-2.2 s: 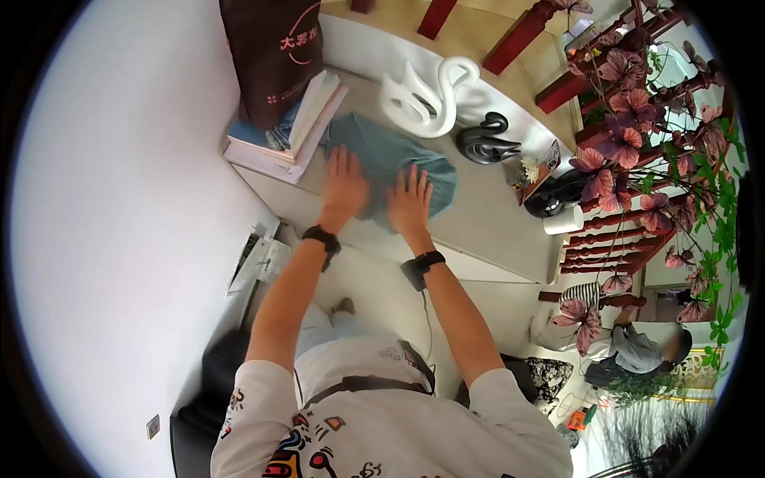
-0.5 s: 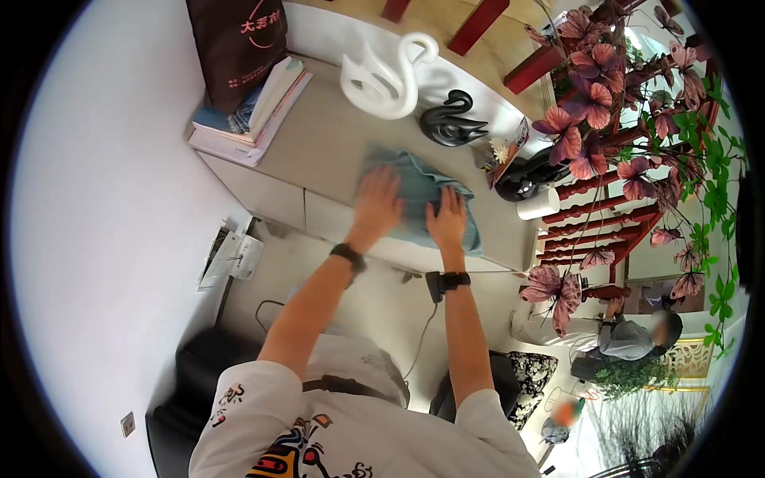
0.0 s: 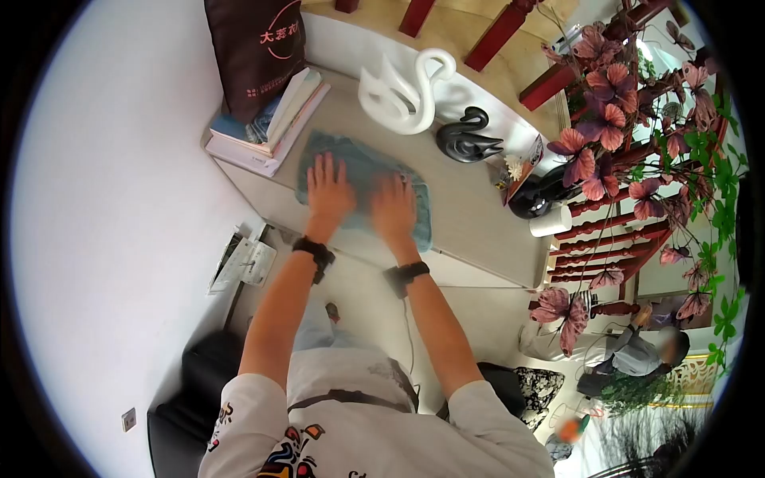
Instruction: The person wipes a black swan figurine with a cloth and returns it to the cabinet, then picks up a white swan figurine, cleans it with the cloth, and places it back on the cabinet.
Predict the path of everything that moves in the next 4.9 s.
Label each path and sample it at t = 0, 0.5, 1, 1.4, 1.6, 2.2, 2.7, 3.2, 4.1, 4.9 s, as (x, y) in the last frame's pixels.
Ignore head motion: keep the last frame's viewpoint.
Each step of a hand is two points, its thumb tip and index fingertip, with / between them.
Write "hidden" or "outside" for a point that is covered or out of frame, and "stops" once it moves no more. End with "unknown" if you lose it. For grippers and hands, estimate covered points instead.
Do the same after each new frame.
teal cleaning cloth: (363, 185) (433, 217) (446, 214) (439, 222) (431, 225) (412, 269) (327, 394) (336, 415) (303, 405) (305, 407)
black swan figurine: (466, 140) (466, 140) (469, 139) (469, 152) (460, 156) (326, 242) (272, 379) (272, 384) (270, 397) (269, 407)
left hand: (349, 184)/(340, 161) (412, 181)/(411, 166) (452, 147)/(447, 123) (454, 161)/(451, 141) (443, 167)/(439, 145) (311, 260)/(300, 242) (261, 391)/(250, 378) (259, 394)/(253, 385) (262, 404)/(246, 388) (254, 415)/(256, 404)
right hand: (379, 195)/(386, 177) (440, 206)/(456, 195) (415, 206)/(433, 191) (417, 205)/(428, 186) (418, 210)/(424, 197) (447, 275)/(435, 261) (366, 404)/(347, 384) (357, 425)/(348, 410) (304, 400)/(316, 389) (301, 404)/(315, 398)

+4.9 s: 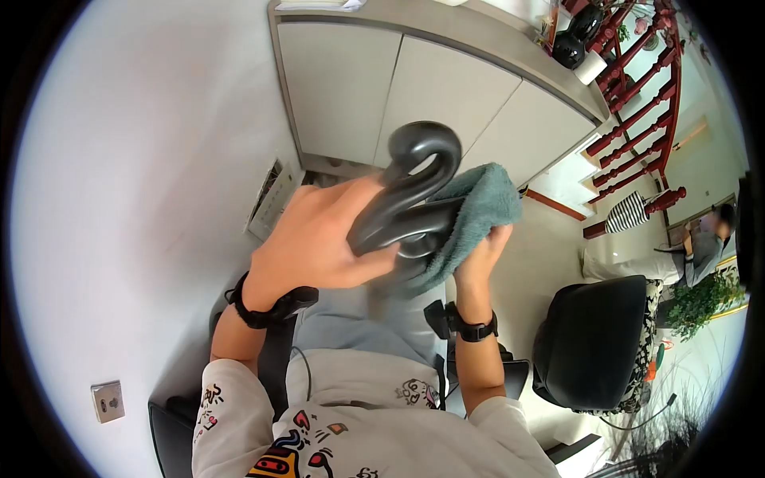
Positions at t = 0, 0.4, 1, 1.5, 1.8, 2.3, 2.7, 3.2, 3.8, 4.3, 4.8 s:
teal cleaning cloth: (469, 221) (461, 231) (458, 260) (461, 264) (468, 260) (481, 259) (491, 250) (496, 224) (488, 212) (450, 215) (451, 244)
black swan figurine: (409, 213) (429, 173) (469, 183) (466, 184) (464, 189) (460, 192) (456, 196) (435, 199) (417, 191) (393, 165) (434, 155)
left hand: (374, 249)/(393, 177) (402, 189)/(386, 129) (272, 460)/(316, 447) outside/(366, 463) (349, 452)/(372, 430) (330, 467)/(325, 450) (393, 249)/(368, 173) (425, 252)/(400, 199) (419, 245)/(397, 191) (397, 219)/(374, 171) (435, 232)/(400, 160)
right hand: (462, 209)/(484, 185) (470, 198)/(474, 174) (506, 212)/(495, 189) (506, 215)/(496, 191) (506, 216)/(501, 197) (509, 216)/(502, 193) (505, 215)/(504, 196) (493, 205)/(499, 178) (447, 215)/(451, 181) (408, 253)/(409, 224) (404, 235)/(459, 175)

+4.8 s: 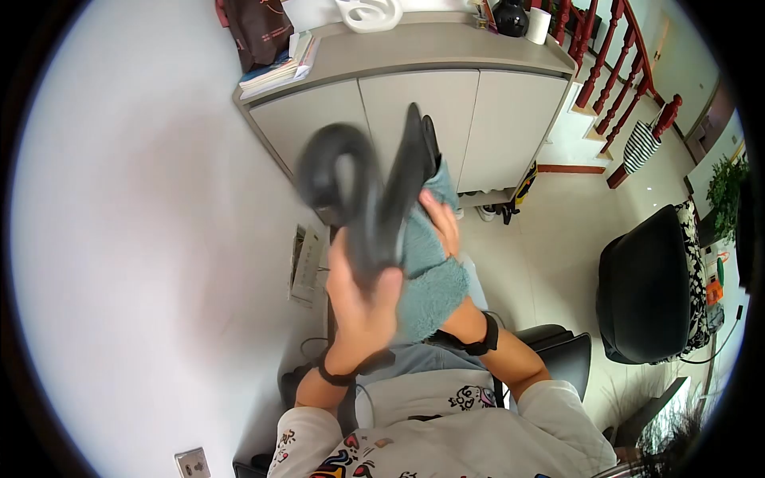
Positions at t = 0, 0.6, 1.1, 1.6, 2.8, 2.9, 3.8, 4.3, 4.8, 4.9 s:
teal cleaning cloth: (424, 269) (484, 284) (468, 272) (460, 228) (446, 246) (438, 239) (403, 258) (439, 240) (451, 224) (449, 226)
black swan figurine: (377, 209) (461, 198) (405, 206) (390, 214) (385, 256) (381, 244) (371, 199) (351, 210) (369, 222) (375, 224)
left hand: (393, 269)/(356, 221) (431, 256)/(444, 220) (342, 207)/(352, 187) (354, 230)/(348, 207) (370, 260)/(353, 231) (357, 254)/(340, 225) (332, 268)/(328, 214) (275, 246)/(293, 198) (289, 235)/(320, 196) (299, 230)/(325, 196)
right hand: (385, 273)/(411, 211) (438, 274)/(457, 232) (422, 265)/(437, 228) (450, 213)/(453, 191) (427, 273)/(421, 254) (416, 285)/(411, 264) (380, 300)/(355, 254) (408, 247)/(413, 211) (431, 209)/(426, 184) (431, 215)/(426, 192)

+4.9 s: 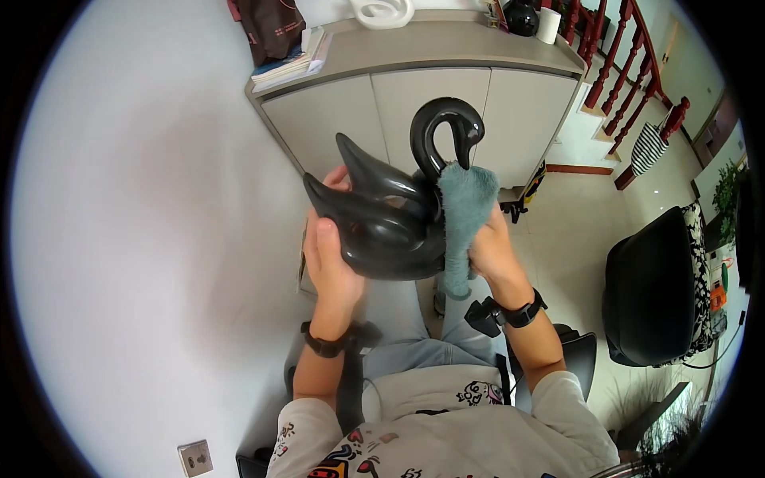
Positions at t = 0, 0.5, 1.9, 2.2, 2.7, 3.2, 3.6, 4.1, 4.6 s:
teal cleaning cloth: (466, 217) (447, 218) (474, 223) (505, 236) (516, 225) (491, 234) (489, 237) (499, 222) (453, 251)
black swan figurine: (394, 213) (386, 211) (431, 221) (449, 233) (397, 235) (409, 261) (415, 267) (419, 254) (389, 214)
left hand: (319, 217)/(344, 185) (358, 220)/(348, 203) (431, 250)/(391, 225) (434, 261)/(404, 235) (375, 267)/(339, 237) (401, 278)/(368, 245) (411, 286)/(383, 248) (389, 268)/(370, 237) (354, 224)/(340, 192)
right hand: (448, 206)/(443, 183) (432, 216)/(430, 202) (467, 217)/(467, 197) (527, 189)/(504, 173) (547, 179)/(516, 171) (485, 246)/(479, 179) (494, 225)/(488, 210) (489, 228)/(482, 196) (433, 259)/(447, 188)

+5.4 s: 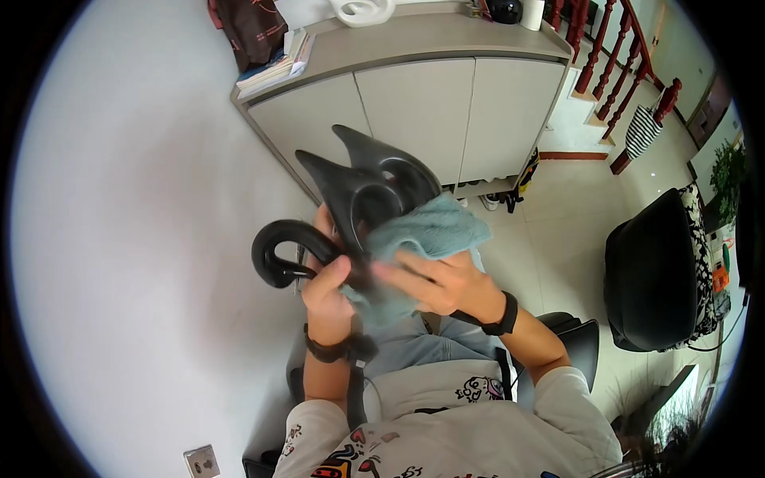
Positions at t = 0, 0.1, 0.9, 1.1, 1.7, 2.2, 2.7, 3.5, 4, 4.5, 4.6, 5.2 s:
teal cleaning cloth: (418, 245) (417, 235) (429, 238) (442, 228) (451, 215) (453, 228) (482, 222) (445, 270) (449, 255) (452, 248) (463, 244) (458, 271)
black swan figurine: (359, 215) (358, 212) (384, 220) (397, 199) (396, 215) (394, 241) (400, 247) (376, 214) (383, 207) (385, 223) (391, 230) (397, 219)
left hand: (344, 262)/(346, 189) (347, 260)/(349, 190) (367, 232)/(379, 189) (366, 225)/(375, 200) (356, 231)/(367, 212) (370, 246)/(370, 225) (355, 248)/(368, 228) (296, 251)/(339, 219) (386, 243)/(336, 198) (376, 251)/(338, 204) (375, 253)/(341, 205) (388, 247)/(326, 212)
right hand: (398, 287)/(379, 262) (403, 276)/(387, 246) (437, 202)/(441, 159) (460, 193)/(464, 163) (447, 188)/(467, 138) (461, 203)/(462, 189) (486, 183)/(483, 173) (444, 240)/(442, 185) (448, 233)/(457, 189) (446, 233)/(452, 201) (451, 228)/(462, 197) (443, 248)/(479, 201)

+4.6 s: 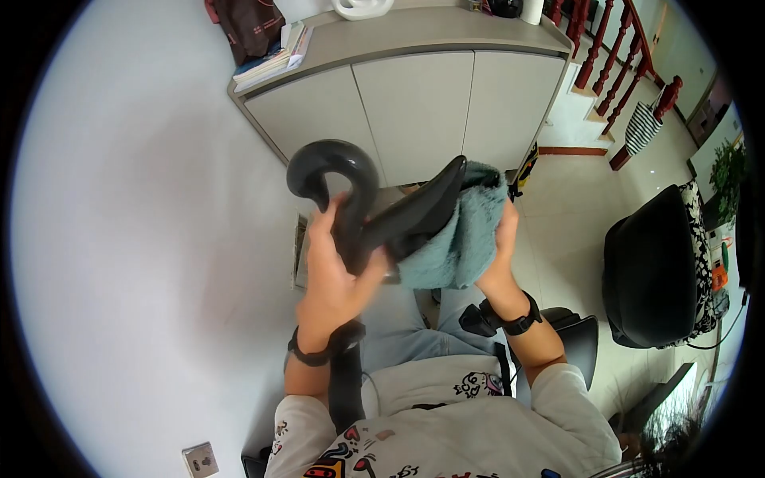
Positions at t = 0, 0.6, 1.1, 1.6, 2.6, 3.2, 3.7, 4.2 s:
teal cleaning cloth: (463, 235) (457, 264) (484, 260) (462, 252) (487, 233) (497, 240) (497, 265) (474, 262)
black swan figurine: (388, 221) (394, 210) (408, 232) (423, 217) (434, 219) (426, 243) (428, 261) (398, 253)
left hand: (372, 245)/(337, 196) (385, 239)/(321, 203) (410, 274)/(342, 227) (436, 243)/(371, 197) (415, 252)/(395, 199) (405, 259)/(393, 202) (400, 266)/(389, 203) (378, 262)/(341, 214)
right hand: (450, 220)/(461, 187) (442, 240)/(479, 192) (483, 253)/(470, 214) (472, 217)/(444, 203) (459, 232)/(476, 202) (475, 243)/(498, 199) (483, 270)/(473, 232) (447, 282)/(461, 220)

